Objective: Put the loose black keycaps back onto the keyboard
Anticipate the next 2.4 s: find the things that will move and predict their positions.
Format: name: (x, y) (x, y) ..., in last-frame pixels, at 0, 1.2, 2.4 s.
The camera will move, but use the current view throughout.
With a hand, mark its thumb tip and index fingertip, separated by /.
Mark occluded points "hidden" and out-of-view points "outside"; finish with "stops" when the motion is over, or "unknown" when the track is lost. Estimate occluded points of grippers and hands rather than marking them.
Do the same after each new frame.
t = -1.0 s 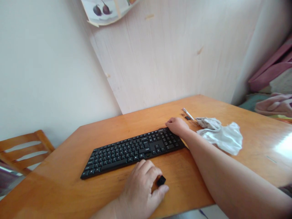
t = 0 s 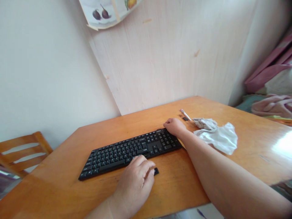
black keycap: (156, 172) (141, 156) hidden
left hand: (152, 171)/(157, 171) (144, 156)/(146, 155) (148, 163)/(149, 157)

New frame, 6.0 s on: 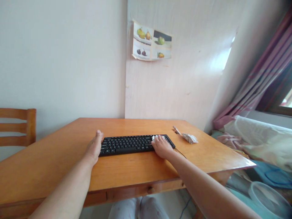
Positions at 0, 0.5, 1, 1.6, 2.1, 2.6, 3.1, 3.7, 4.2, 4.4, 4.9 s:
white wipe cloth: (155, 138) (146, 138) (164, 133) (149, 133) (128, 134) (108, 136) (108, 142) (136, 142) (147, 141) (143, 136) (142, 139)
left hand: (98, 132)/(104, 133) (98, 132)/(105, 133) (98, 131)/(105, 133) (95, 132)/(104, 134) (91, 133)/(103, 134) (86, 134)/(98, 135) (92, 132)/(102, 132) (101, 133)/(105, 132) stops
right hand: (154, 144)/(153, 140) (140, 146)/(141, 140) (160, 141)/(157, 137) (139, 141)/(146, 134) (115, 145)/(125, 134) (96, 147)/(104, 138) (99, 159)/(101, 146) (126, 161)/(131, 145) (139, 157)/(143, 142) (134, 148)/(138, 137) (134, 155)/(138, 141)

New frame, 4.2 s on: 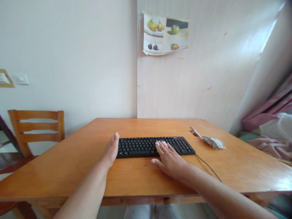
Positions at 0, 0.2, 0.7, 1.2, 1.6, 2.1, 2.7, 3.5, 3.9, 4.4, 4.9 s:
white wipe cloth: (162, 144) (156, 138) (155, 141) (152, 143) (147, 141) (140, 143) (134, 141) (126, 143) (124, 141) (122, 138) (120, 139)
left hand: (115, 134)/(118, 133) (115, 134)/(119, 134) (116, 134)/(119, 133) (116, 134)/(119, 133) (115, 134)/(119, 133) (113, 135)/(117, 133) (111, 134)/(117, 134) (102, 133)/(115, 136) (99, 134)/(114, 137) (98, 136)/(113, 138) (95, 137)/(111, 137)
right hand: (153, 161)/(156, 145) (147, 151)/(151, 138) (147, 159)/(151, 143) (142, 162)/(147, 144) (137, 161)/(143, 142) (130, 164)/(136, 144) (123, 162)/(129, 144) (114, 162)/(121, 146) (111, 158)/(120, 143) (111, 152)/(118, 140) (111, 153)/(114, 142)

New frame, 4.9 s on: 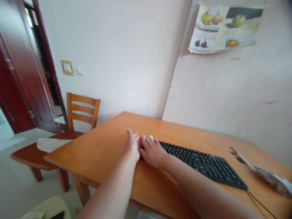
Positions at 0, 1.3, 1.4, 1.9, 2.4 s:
white wipe cloth: (148, 138) (165, 145) (164, 142) (167, 143) hidden
left hand: (127, 130)/(138, 133) (164, 142)/(165, 138) (163, 142)/(163, 141) (157, 142)/(157, 134) (145, 130)/(145, 131)
right hand: (139, 151)/(142, 139) (166, 140)/(166, 139) (165, 139)/(166, 137) (167, 141)/(162, 137) (152, 150)/(154, 142)

